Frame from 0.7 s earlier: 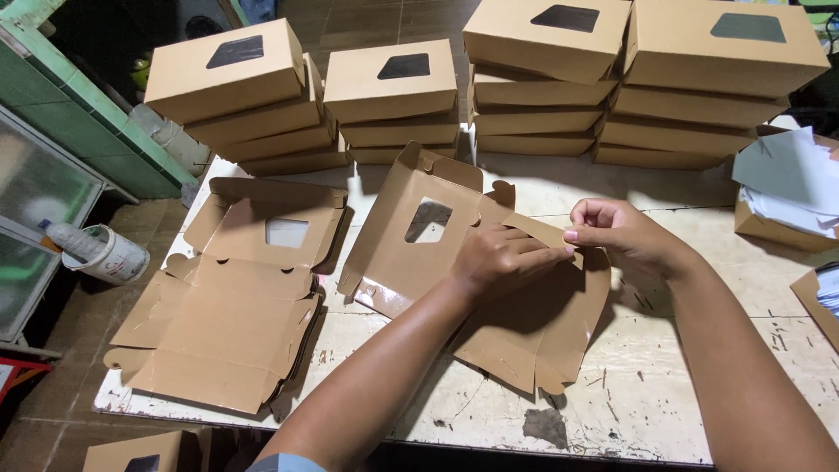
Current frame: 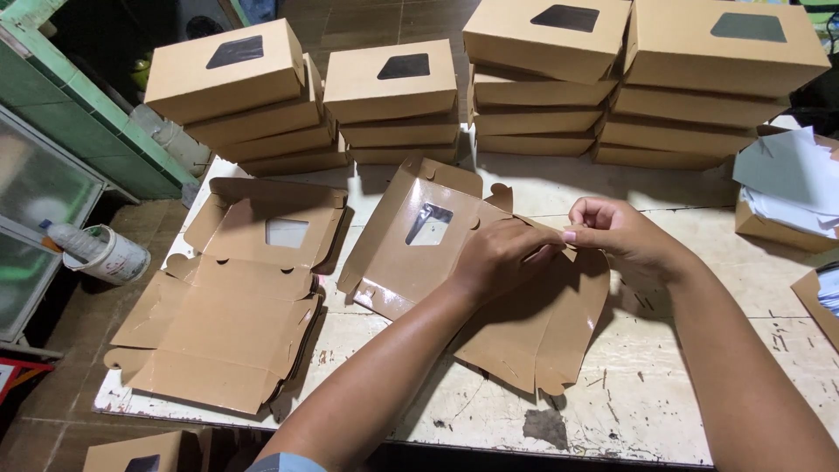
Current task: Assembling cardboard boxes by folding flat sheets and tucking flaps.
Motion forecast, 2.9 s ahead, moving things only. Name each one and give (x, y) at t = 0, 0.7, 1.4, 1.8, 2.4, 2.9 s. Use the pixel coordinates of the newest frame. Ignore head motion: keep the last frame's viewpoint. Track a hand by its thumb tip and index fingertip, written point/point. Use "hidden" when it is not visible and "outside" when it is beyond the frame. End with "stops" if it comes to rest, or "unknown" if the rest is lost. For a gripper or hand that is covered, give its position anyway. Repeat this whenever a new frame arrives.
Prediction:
left hand: (555, 244)/(565, 238) (555, 248)/(573, 228) (541, 240)/(553, 227) (535, 237)/(550, 221) (533, 227)/(541, 212) (534, 228)/(541, 216)
right hand: (556, 245)/(569, 239) (563, 234)/(573, 231) (562, 228)/(563, 235) (589, 203)/(543, 208) (571, 219)/(551, 193) (558, 227)/(533, 196)

